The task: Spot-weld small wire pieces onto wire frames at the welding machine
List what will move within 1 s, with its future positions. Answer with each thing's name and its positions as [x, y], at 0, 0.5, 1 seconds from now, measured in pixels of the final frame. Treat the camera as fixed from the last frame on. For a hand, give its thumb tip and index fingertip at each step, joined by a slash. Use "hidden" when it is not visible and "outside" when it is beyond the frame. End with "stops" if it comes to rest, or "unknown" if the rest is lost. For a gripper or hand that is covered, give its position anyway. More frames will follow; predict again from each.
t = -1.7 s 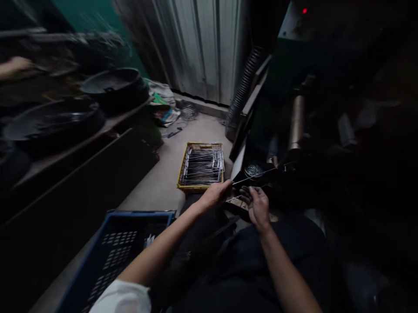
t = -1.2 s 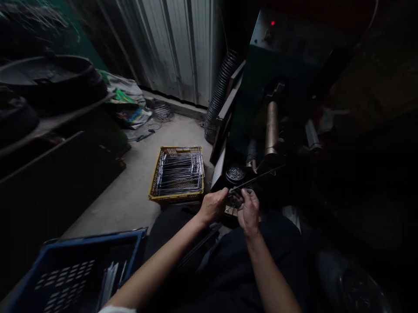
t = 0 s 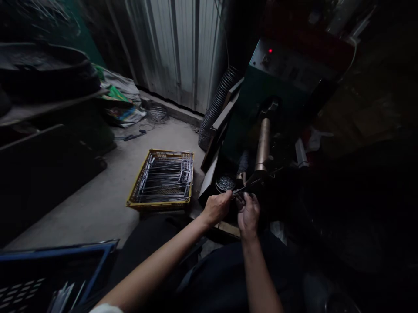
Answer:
left hand: [228, 198]/[229, 200] [232, 196]/[232, 199] [237, 193]/[236, 196]

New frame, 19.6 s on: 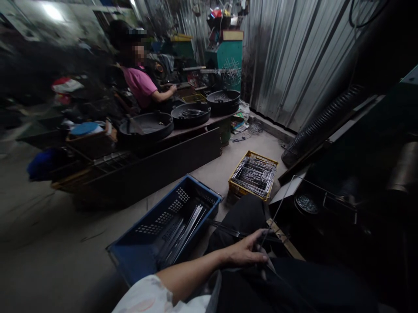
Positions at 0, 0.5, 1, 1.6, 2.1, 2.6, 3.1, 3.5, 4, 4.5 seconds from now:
rectangular wire frame: [317, 235] [329, 245] [332, 254] [326, 253] [330, 254] [335, 253] [338, 240] [338, 235] [340, 232] [363, 183]
small U-shaped wire piece: [340, 207] [342, 204] [347, 209] [348, 215] [353, 214] [360, 214] [363, 204] [360, 199] [362, 198] [374, 160]
straight wire rod: hidden hidden [361, 279] [331, 265] [333, 266] [337, 262] [341, 250] [342, 245] [345, 241] [364, 188]
left hand: [269, 262]/[273, 234] [270, 262]/[274, 229] [272, 257]/[274, 224] [271, 257]/[271, 224] [275, 256]/[272, 224] [280, 251]/[278, 223] [287, 242]/[282, 215] [289, 237]/[280, 211] [293, 233]/[289, 209] [315, 188]/[313, 171]

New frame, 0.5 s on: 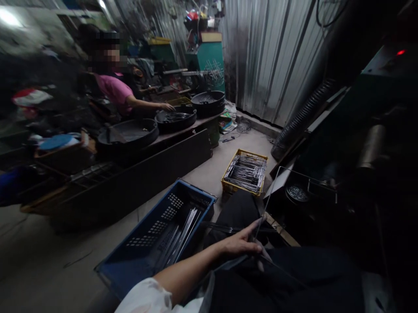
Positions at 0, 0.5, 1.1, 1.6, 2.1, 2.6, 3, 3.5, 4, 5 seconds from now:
rectangular wire frame: [313, 226] [318, 234] [313, 234] [316, 234] [321, 233] [323, 221] [323, 216] [324, 213] [340, 166] [340, 161]
small U-shaped wire piece: [322, 187] [326, 190] [329, 196] [333, 195] [339, 194] [340, 185] [338, 181] [339, 179] [347, 144] [349, 137]
straight wire rod: hidden [342, 251] [318, 244] [320, 245] [323, 240] [326, 229] [327, 225] [328, 221] [341, 171] [342, 162]
left hand: [262, 251]/[266, 219] [264, 246]/[265, 215] [264, 246]/[262, 216] [267, 244]/[264, 216] [272, 240]/[270, 213] [277, 230]/[272, 206] [279, 225]/[271, 202] [282, 221]/[278, 199] [299, 176]/[296, 161] [300, 170]/[297, 154]

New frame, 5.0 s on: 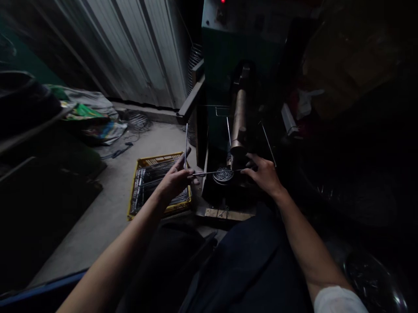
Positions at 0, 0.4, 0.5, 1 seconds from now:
right hand: [242, 169]/[244, 155] [266, 159]/[271, 153] [271, 157]/[271, 156] [270, 160]/[271, 161]

